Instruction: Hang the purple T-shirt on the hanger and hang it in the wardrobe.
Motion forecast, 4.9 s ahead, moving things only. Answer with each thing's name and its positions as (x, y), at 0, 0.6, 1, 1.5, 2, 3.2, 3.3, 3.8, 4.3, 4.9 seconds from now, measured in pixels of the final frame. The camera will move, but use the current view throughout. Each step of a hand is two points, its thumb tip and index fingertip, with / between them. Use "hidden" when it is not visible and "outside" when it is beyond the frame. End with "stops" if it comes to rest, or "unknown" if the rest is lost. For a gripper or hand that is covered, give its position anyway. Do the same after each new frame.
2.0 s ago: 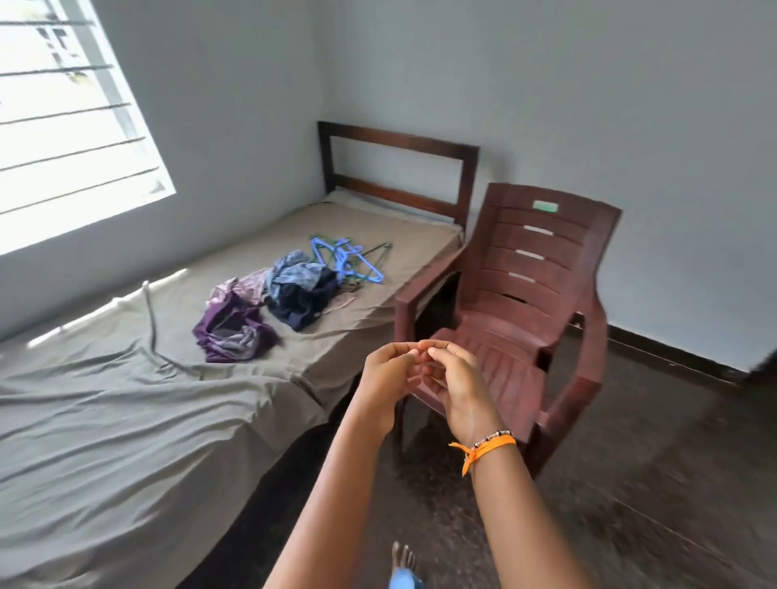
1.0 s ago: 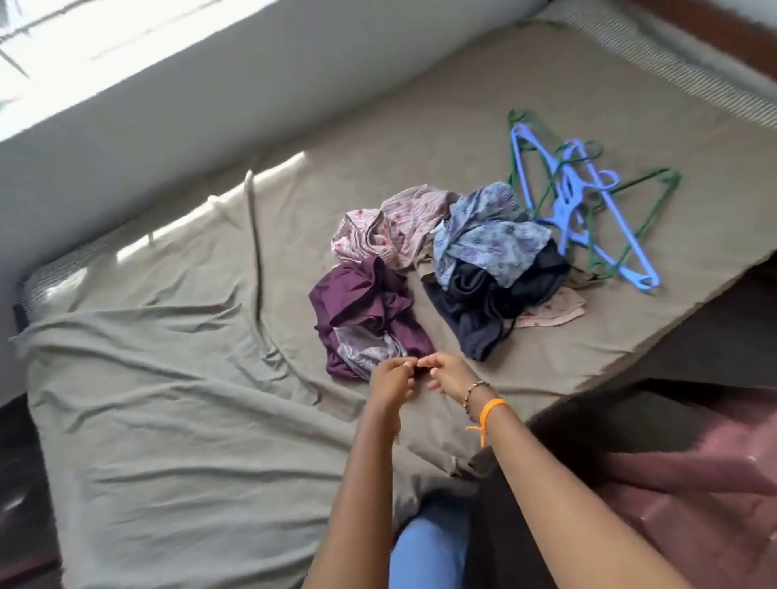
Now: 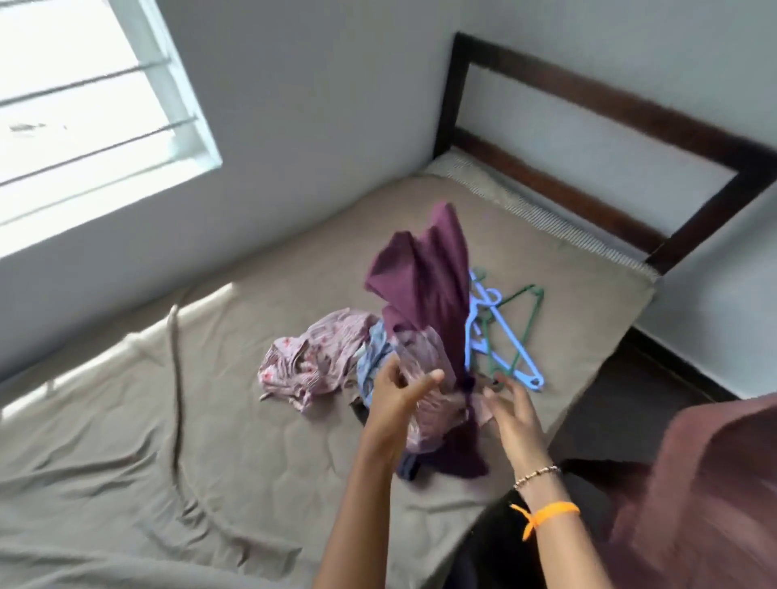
purple T-shirt: (427, 334) (496, 356) (491, 365) (490, 367) (474, 380) (472, 398) (469, 397) (463, 386) stops
blue plastic hanger: (492, 330) (492, 330) (492, 330) (492, 330) (492, 330) (492, 330) (492, 330) (473, 303) (467, 272) (529, 192)
left hand: (443, 379)/(432, 364) (530, 271)/(523, 300) (577, 217)/(572, 251) (505, 252)/(521, 210) (498, 299)/(522, 293) (447, 322)/(456, 326) (456, 315)/(464, 312) (461, 338)/(465, 325) (443, 339)/(464, 321) (441, 308)/(460, 290)
right hand: (482, 393)/(486, 377) (566, 304)/(559, 298) (540, 322)/(541, 288) (545, 302)/(551, 306) (542, 319)/(561, 358) (547, 394)/(537, 390) (540, 363)/(528, 358) (496, 345)/(487, 341) (474, 300)/(472, 285) (526, 242)/(525, 244)

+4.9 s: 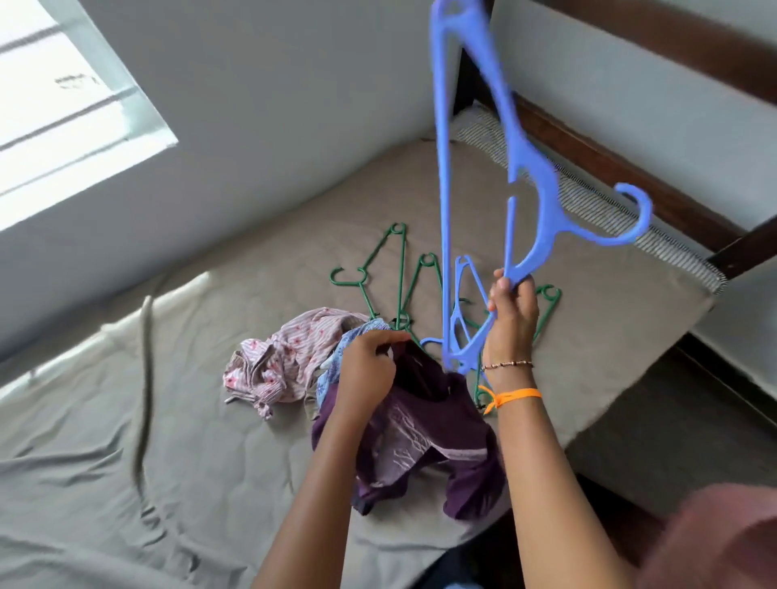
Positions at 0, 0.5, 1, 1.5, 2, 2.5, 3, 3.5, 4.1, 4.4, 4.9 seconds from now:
purple T-shirt: (413, 435) (371, 437) (385, 436) (409, 433) (430, 476) outside hidden hidden hidden hidden hidden
blue plastic hanger: (510, 206) (391, 458) (439, 443) (416, 501) outside hidden hidden hidden hidden hidden hidden
left hand: (377, 359)/(408, 333) (317, 345)/(382, 303) (284, 297)/(316, 330) (370, 309)/(377, 300) (466, 419)/(438, 432) outside unknown
right hand: (499, 277)/(495, 282) (477, 347)/(474, 364) (525, 359)/(536, 345) (467, 368)/(482, 365) (491, 364)/(469, 398) outside unknown

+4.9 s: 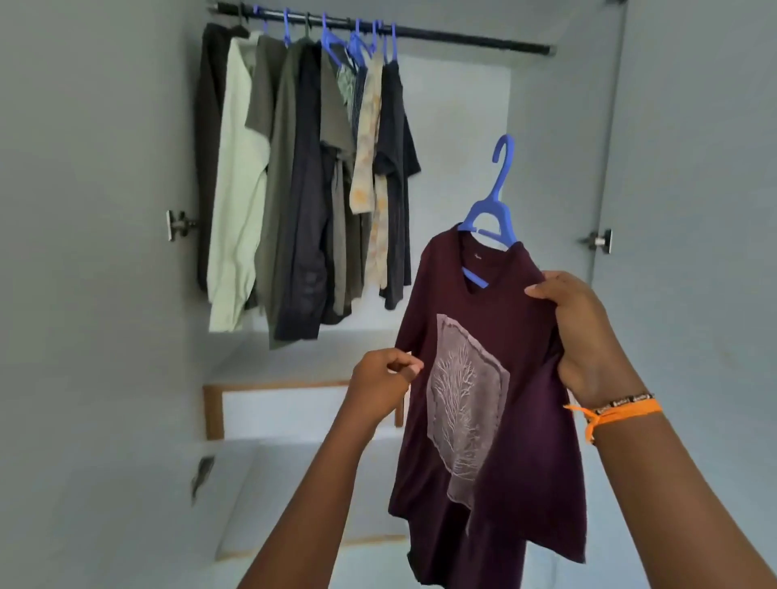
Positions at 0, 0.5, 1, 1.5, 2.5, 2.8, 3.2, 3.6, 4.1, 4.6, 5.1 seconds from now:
purple T-shirt: (486, 401) (463, 234) (452, 178) (440, 160) (416, 194) (416, 194) (416, 194) hidden hidden hidden hidden
blue plastic hanger: (492, 209) (466, 126) (447, 98) (442, 85) (415, 84) (415, 84) hidden hidden hidden hidden hidden
left hand: (415, 362)/(426, 364) (419, 222)/(424, 224) (421, 181)/(425, 182) (428, 164)/(428, 160) (397, 243)/(396, 229) (382, 271)/(390, 268) (339, 366)/(353, 364) outside unknown
right hand: (523, 292)/(526, 282) (471, 150)/(467, 154) (449, 109)/(447, 108) (449, 86)/(446, 86) (395, 232)/(388, 227) (394, 265)/(385, 262) (359, 359)/(351, 358) outside unknown

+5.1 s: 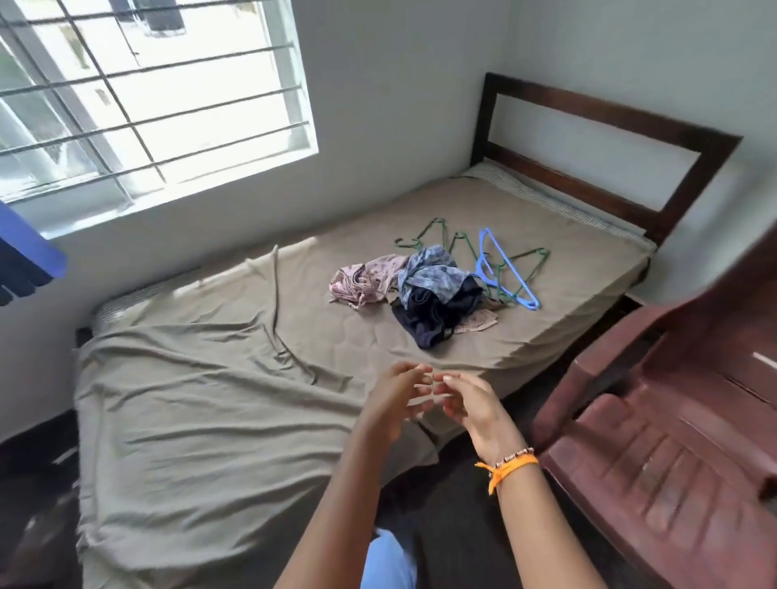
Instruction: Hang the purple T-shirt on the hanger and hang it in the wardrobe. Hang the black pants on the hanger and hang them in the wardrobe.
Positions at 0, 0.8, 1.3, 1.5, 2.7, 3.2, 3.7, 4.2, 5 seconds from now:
black pants: (435, 313) (435, 313) (441, 297) (448, 273) (495, 88) (513, 53) (502, 49) (491, 55) (474, 103)
left hand: (427, 370)/(435, 371) (412, 296)/(416, 297) (411, 280)/(420, 275) (412, 251)/(429, 241) outside outside outside (461, 6)/(474, 49) outside
right hand: (444, 379)/(433, 378) (429, 320)/(425, 319) (434, 290)/(441, 285) (445, 261)/(437, 248) outside outside outside outside (551, 12)/(560, 6)

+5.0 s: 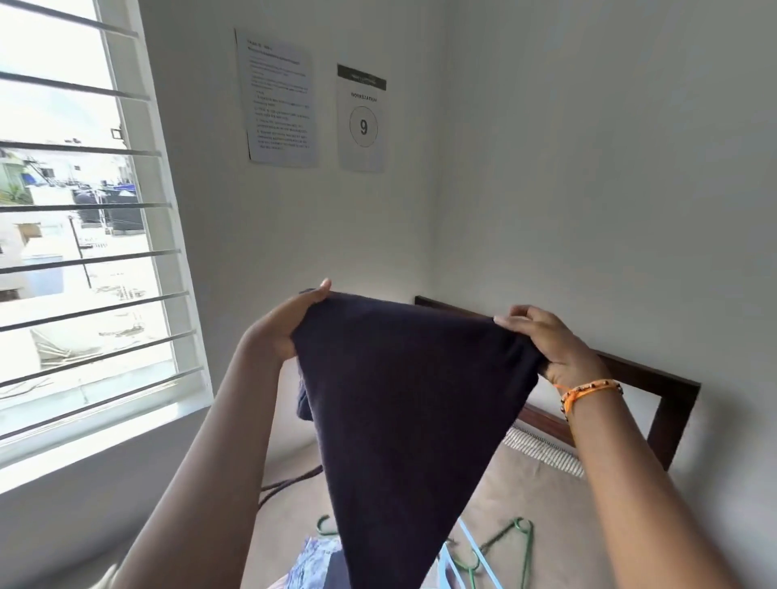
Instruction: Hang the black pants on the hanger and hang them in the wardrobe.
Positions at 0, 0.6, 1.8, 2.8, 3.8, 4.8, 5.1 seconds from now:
black pants: (407, 419) (422, 480) (419, 488) (388, 498) (402, 477) outside outside
left hand: (336, 277)/(349, 302) (358, 368)/(363, 365) (319, 408)/(346, 387) (342, 414)/(358, 413) (345, 372)/(346, 371) outside outside
right hand: (493, 316)/(504, 309) (497, 351)/(494, 362) (502, 392)/(489, 368) (457, 415)/(471, 431) (470, 369)/(456, 350) outside outside

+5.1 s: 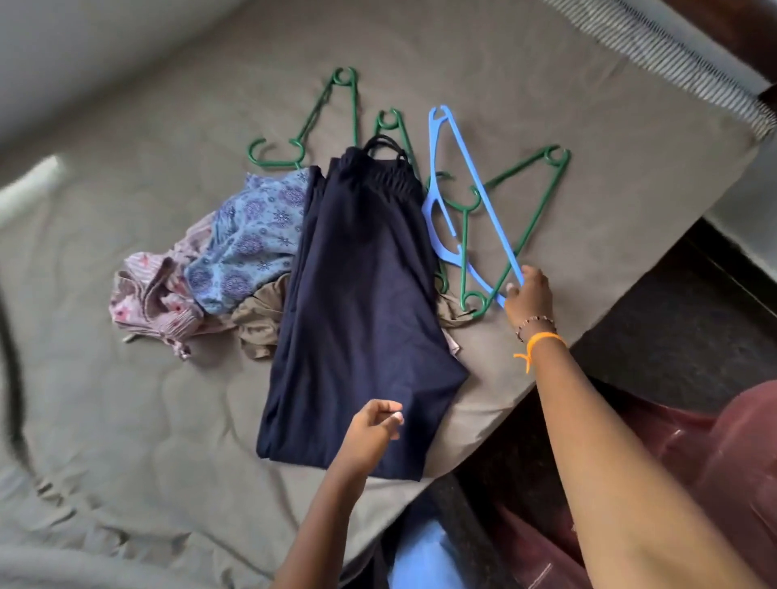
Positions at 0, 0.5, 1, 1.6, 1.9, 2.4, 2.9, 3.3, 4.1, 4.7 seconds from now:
black pants: (362, 322) (362, 322) (362, 322) (362, 322) (362, 322) (357, 311) (350, 314) (359, 315) (362, 302) (315, 278)
green plastic hanger: (504, 225) (506, 212) (500, 199) (325, 431) (311, 472) (284, 503) (249, 470) (249, 470) (310, 415) hidden
second blue plastic hanger: (464, 213) (473, 208) (482, 237) stops
left hand: (395, 420)/(400, 414) (421, 378)/(428, 372) (481, 257)/(471, 262) (279, 457)/(295, 444) (282, 486)/(294, 463) (289, 499)/(286, 450) (290, 449)/(300, 413) (285, 370)/(283, 358) (273, 461)/(274, 432) (343, 485)/(244, 339)
right hand: (516, 288)/(523, 273) (469, 275)/(477, 274) (507, 282)/(498, 293) (414, 477)/(420, 471) (394, 463)/(400, 469) (368, 447)/(365, 445) (391, 430)/(391, 400) (420, 395)/(417, 380) (359, 424)/(362, 422) (238, 192)/(112, 280)

